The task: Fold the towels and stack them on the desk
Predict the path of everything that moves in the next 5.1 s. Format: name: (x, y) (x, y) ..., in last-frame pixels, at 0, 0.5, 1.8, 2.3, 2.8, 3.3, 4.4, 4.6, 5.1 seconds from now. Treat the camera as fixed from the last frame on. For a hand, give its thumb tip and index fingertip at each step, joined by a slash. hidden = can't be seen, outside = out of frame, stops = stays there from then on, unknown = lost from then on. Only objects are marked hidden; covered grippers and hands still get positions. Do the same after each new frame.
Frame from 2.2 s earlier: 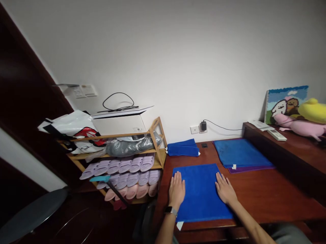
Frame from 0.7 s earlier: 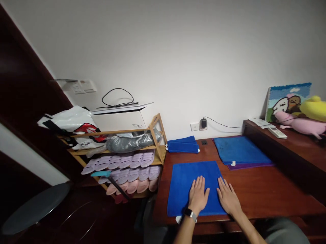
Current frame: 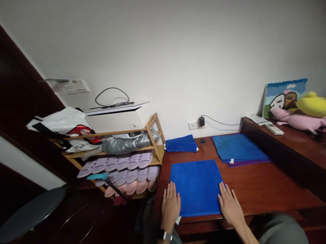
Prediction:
left hand: (178, 193)/(176, 181) (204, 194)/(202, 182) (195, 175)/(195, 167) (181, 168)/(179, 162) (180, 169)/(177, 162) (209, 170)/(208, 163) (184, 169)/(182, 161) (205, 174)/(203, 165) (177, 178)/(175, 170)
right hand: (219, 197)/(220, 185) (219, 197)/(220, 185) (211, 167)/(212, 161) stops

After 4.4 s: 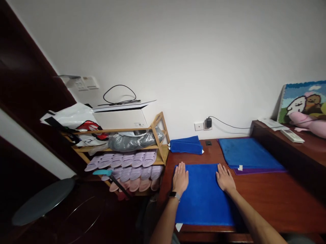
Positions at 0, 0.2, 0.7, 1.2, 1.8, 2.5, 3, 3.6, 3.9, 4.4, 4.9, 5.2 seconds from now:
blue towel: (203, 193) (203, 193) (203, 193) (203, 193) (203, 193) (202, 197) (217, 205) (252, 156) (250, 125) (245, 149) (247, 153) (247, 153)
left hand: (188, 171)/(186, 162) (210, 178)/(209, 168) (180, 179)/(179, 170) (182, 179)/(180, 170) (176, 194)/(174, 183) (168, 232)/(174, 223) (168, 219)/(171, 212) (216, 131)/(215, 130) (223, 124)/(224, 123) (228, 162)/(232, 161) (178, 174)/(179, 169) (178, 175)/(181, 169)
right hand: (217, 171)/(219, 164) (217, 172)/(219, 164) (217, 171)/(219, 164) (220, 187)/(221, 176) (220, 186)/(221, 176) (249, 235)/(234, 222) (295, 240)/(275, 218) (288, 127)/(283, 127) (288, 117)/(284, 116) (281, 167)/(273, 161) (228, 170)/(223, 167) (203, 159)/(200, 157)

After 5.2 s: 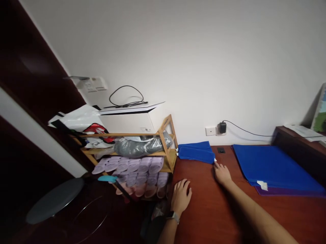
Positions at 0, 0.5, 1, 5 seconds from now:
blue towel: (197, 154) (194, 153) (202, 218) (247, 226)
left hand: (188, 188)/(191, 181) (188, 189)/(190, 182) (210, 222)/(207, 208) (179, 174)/(178, 171)
right hand: (217, 170)/(212, 166) (213, 164)/(209, 159) (212, 238)/(208, 226) (301, 224)/(297, 211)

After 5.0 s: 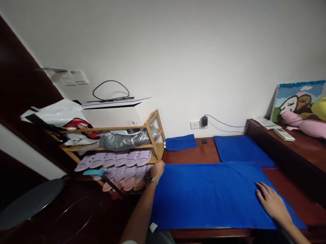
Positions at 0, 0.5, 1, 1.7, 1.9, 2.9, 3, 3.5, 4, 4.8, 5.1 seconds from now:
left hand: (166, 164)/(165, 162) (172, 173)/(172, 167) (175, 176)/(173, 166) (173, 175)/(172, 166) stops
right hand: (256, 190)/(255, 183) (258, 192)/(257, 184) (190, 176)/(190, 167) (249, 172)/(248, 164) (249, 172)/(248, 164) (233, 169)/(232, 161) (213, 172)/(211, 163) (255, 173)/(255, 167) (210, 173)/(209, 165) (246, 174)/(247, 166) (202, 183)/(202, 174)

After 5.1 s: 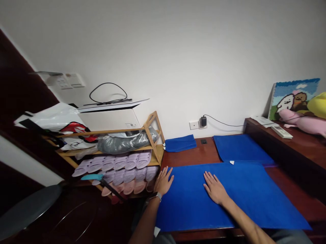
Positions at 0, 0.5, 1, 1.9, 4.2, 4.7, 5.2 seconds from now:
blue towel: (221, 196) (221, 196) (221, 196) (221, 196) (219, 195) (217, 203) (172, 211)
left hand: (172, 175)/(172, 168) (172, 174)/(172, 167) (185, 203)/(184, 189) (190, 188)/(189, 177) unknown
right hand: (203, 184)/(203, 174) (271, 182)/(268, 170) (213, 202)/(210, 187) (216, 186)/(215, 175) (253, 162)/(255, 162) (225, 149)/(223, 151) (161, 171)/(162, 171)

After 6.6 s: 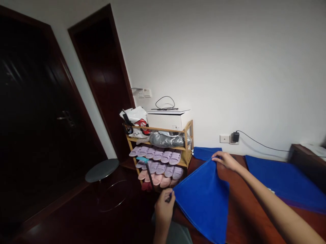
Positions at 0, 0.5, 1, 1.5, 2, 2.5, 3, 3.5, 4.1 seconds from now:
blue towel: (205, 197) (232, 183) (250, 199) (240, 203) (223, 206) (229, 209) (226, 206) stops
left hand: (174, 192)/(173, 193) (188, 148)/(189, 147) (197, 163)/(193, 161) (202, 154)/(200, 154) (217, 181)/(218, 176) (215, 188)/(211, 181) (220, 183)/(218, 175) (218, 185)/(217, 177) (224, 182)/(222, 174)
right hand: (212, 158)/(211, 159) (267, 156)/(262, 155) (310, 181)/(304, 180) (271, 166)/(268, 168) (231, 186)/(233, 180) (228, 185)/(226, 177) (237, 201)/(241, 192) (239, 189)/(241, 182) (240, 185)/(244, 180)

